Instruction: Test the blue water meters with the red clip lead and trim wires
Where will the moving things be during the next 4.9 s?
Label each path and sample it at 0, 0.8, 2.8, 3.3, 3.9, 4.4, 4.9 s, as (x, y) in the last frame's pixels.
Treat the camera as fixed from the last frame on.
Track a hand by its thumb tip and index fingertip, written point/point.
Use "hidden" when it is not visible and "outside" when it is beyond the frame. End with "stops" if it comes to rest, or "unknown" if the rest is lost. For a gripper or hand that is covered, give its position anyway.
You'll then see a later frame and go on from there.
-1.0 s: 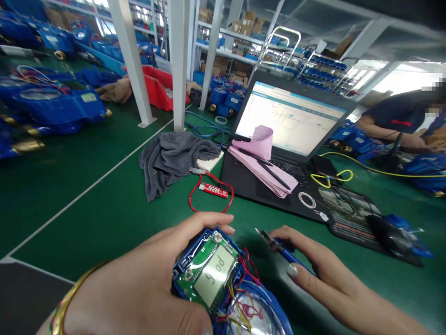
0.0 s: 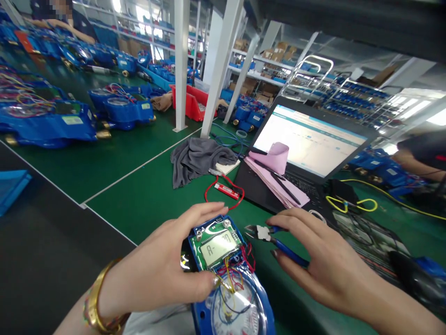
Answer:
blue water meter with exposed LCD board: (226, 276) (235, 255) hidden hidden (226, 261) stops
blue-handled wire cutters: (275, 241) (277, 234) (272, 238) (275, 226) (276, 243) (274, 220) (268, 238)
left hand: (206, 273)/(223, 206) (219, 259)/(227, 203) unknown
right hand: (280, 250)/(267, 227) (285, 245)/(263, 224) (285, 245)/(268, 239) (274, 237)/(265, 227) (254, 252)/(255, 238) (256, 229)/(256, 225) (255, 245)/(250, 242)

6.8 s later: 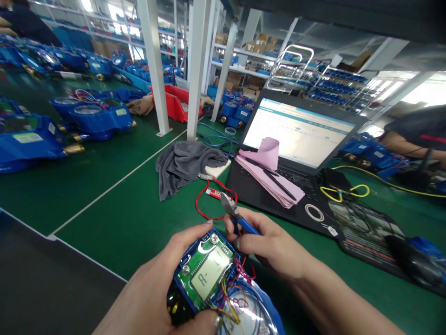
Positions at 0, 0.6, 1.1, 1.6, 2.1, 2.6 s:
blue water meter with exposed LCD board: (222, 288) (226, 293) (227, 292) (230, 280) (227, 284) (229, 293)
blue-handled wire cutters: (239, 219) (236, 220) (262, 231) (272, 244) (268, 244) (273, 255)
left hand: (205, 302)/(206, 229) (188, 305)/(234, 248) (199, 312)/(224, 228) (219, 300)/(222, 227) (217, 305)/(217, 230) (216, 309)/(213, 230)
right hand: (238, 252)/(233, 237) (238, 255)/(231, 238) (257, 248)/(249, 239) (282, 252)/(262, 242) (255, 256)/(246, 251) (280, 265)/(258, 248)

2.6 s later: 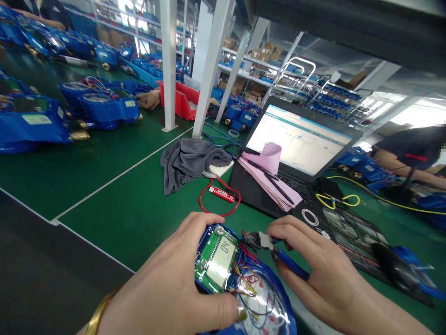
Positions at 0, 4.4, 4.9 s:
blue-handled wire cutters: (277, 250) (263, 239) (265, 240)
right hand: (283, 260)/(264, 242) (279, 256)/(266, 252) (283, 256)/(257, 248)

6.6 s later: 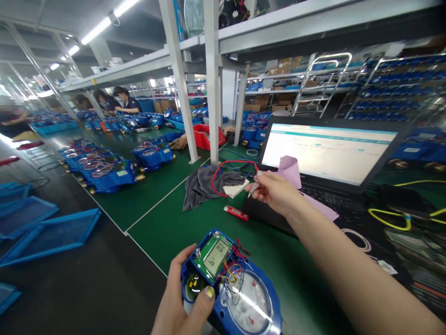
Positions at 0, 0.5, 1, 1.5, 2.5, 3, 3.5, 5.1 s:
blue water meter with exposed LCD board: (226, 282) (226, 267) (227, 269) (226, 268) (233, 277) (238, 283) (238, 283) (216, 272)
red clip lead: (233, 175) (256, 189) (263, 194) (263, 196) (265, 217) (256, 220) (255, 220) hidden
left hand: (208, 273)/(194, 246) (229, 231)/(238, 217) (214, 253)/(217, 242) (203, 275)/(198, 285) (234, 300)/(231, 249) (235, 304)/(233, 248) (235, 305)/(233, 250) (203, 268)/(219, 235)
right hand: (247, 173)/(246, 181) (263, 225)/(260, 222) (269, 229)/(264, 225) (270, 232)/(264, 226) (263, 281)/(263, 280) (256, 282)/(259, 290) (259, 284)/(259, 292) unknown

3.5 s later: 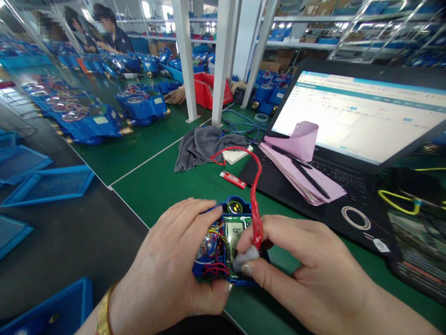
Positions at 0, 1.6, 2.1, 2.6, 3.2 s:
blue water meter with exposed LCD board: (223, 244) (202, 233) (196, 225) (196, 225) (211, 235)
red clip lead: (255, 186) hidden hidden hidden (228, 199)
gray cloth: (205, 147) (205, 147) (205, 135) (202, 136) (194, 139)
left hand: (217, 270)/(222, 216) (185, 232)/(207, 199) (227, 150)/(228, 144) (195, 130)/(196, 134) (217, 284)/(210, 206)

